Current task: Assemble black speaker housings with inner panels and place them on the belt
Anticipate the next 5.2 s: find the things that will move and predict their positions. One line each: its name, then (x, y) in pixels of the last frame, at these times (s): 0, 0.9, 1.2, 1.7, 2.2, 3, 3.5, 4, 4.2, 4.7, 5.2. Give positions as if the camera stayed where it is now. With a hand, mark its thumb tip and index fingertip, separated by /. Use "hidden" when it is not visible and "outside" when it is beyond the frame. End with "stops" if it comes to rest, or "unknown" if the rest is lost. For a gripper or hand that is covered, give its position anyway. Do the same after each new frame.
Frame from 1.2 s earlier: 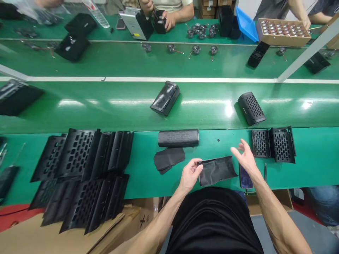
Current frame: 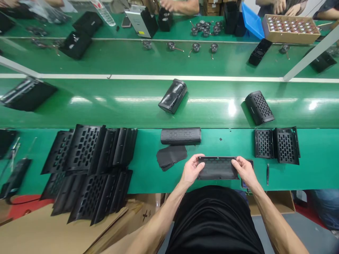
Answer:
right hand: (232, 160)/(237, 165) (224, 160)/(230, 155) (225, 160)/(225, 159) (225, 160)/(227, 161) (226, 161)/(228, 160) (234, 164)/(235, 167) (234, 165)/(235, 166) stops

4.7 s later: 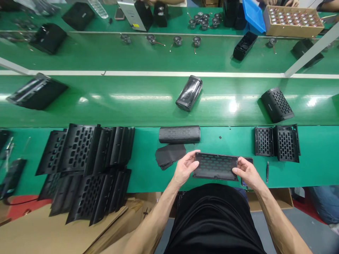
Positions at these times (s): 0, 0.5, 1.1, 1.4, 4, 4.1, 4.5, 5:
black perforated grille panel with mesh lining: (216, 167) (216, 166) (215, 165) (216, 165) (190, 154) (195, 157) (202, 165) hidden
black speaker housing: (189, 92) (189, 92) (189, 92) (189, 92) hidden (233, 191) hidden hidden
left hand: (198, 162)/(199, 152) (197, 163)/(199, 151) (197, 161)/(199, 150) (198, 160)/(200, 150) (174, 147)/(202, 143) (177, 152)/(207, 145) (192, 165)/(210, 139) (189, 165)/(205, 135)

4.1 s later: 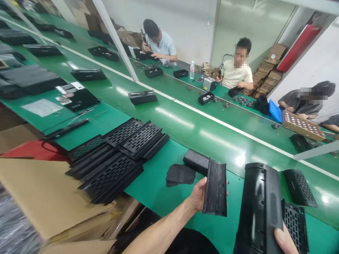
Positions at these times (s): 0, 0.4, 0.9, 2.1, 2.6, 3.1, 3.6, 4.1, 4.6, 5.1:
black perforated grille panel with mesh lining: (216, 188) (223, 196) hidden hidden hidden hidden hidden hidden (217, 229) (217, 227)
black speaker housing: (261, 210) (240, 211) (225, 202) (261, 227) (242, 195) (230, 209) (228, 214) (222, 223) (218, 231) (218, 229)
left hand: (207, 176)/(227, 183) (220, 191)/(234, 178) (219, 189)/(232, 174) (221, 185)/(240, 142) (217, 189)/(225, 176) (208, 207)/(210, 178) (210, 206)/(212, 181) (208, 209)/(207, 190) (208, 202)/(206, 200) (207, 206)/(206, 200)
right hand: (262, 233)/(265, 199) (241, 209)/(258, 174) (234, 204)/(249, 169) (264, 225)/(289, 198) (234, 210)/(256, 184) (243, 226)/(258, 195) (244, 229)/(249, 208) unknown

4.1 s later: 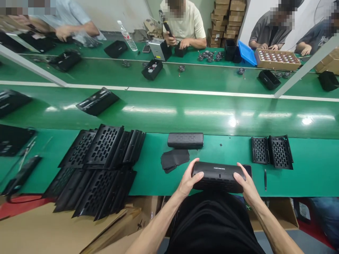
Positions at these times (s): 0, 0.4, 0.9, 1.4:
left hand: (201, 174)/(198, 159) (202, 168)/(203, 166) (204, 171)/(203, 166) (200, 173)/(201, 160)

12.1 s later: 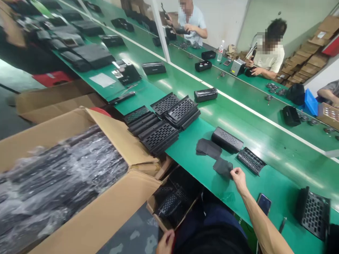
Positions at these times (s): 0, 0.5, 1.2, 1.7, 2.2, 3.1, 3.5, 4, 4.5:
black mesh fabric sheet: (223, 168) (239, 181) (248, 163) (252, 177) (248, 186) (249, 187) (253, 186) stops
black perforated grille panel: (251, 160) (251, 160) (250, 161) (255, 175) (251, 183) (252, 183) (256, 184) stops
right hand: (231, 171)/(232, 172) (246, 183)/(246, 183) (259, 166)/(257, 165) (263, 175)/(261, 176) (262, 180)/(257, 177) (266, 179)/(260, 177) (269, 178)/(261, 178) stops

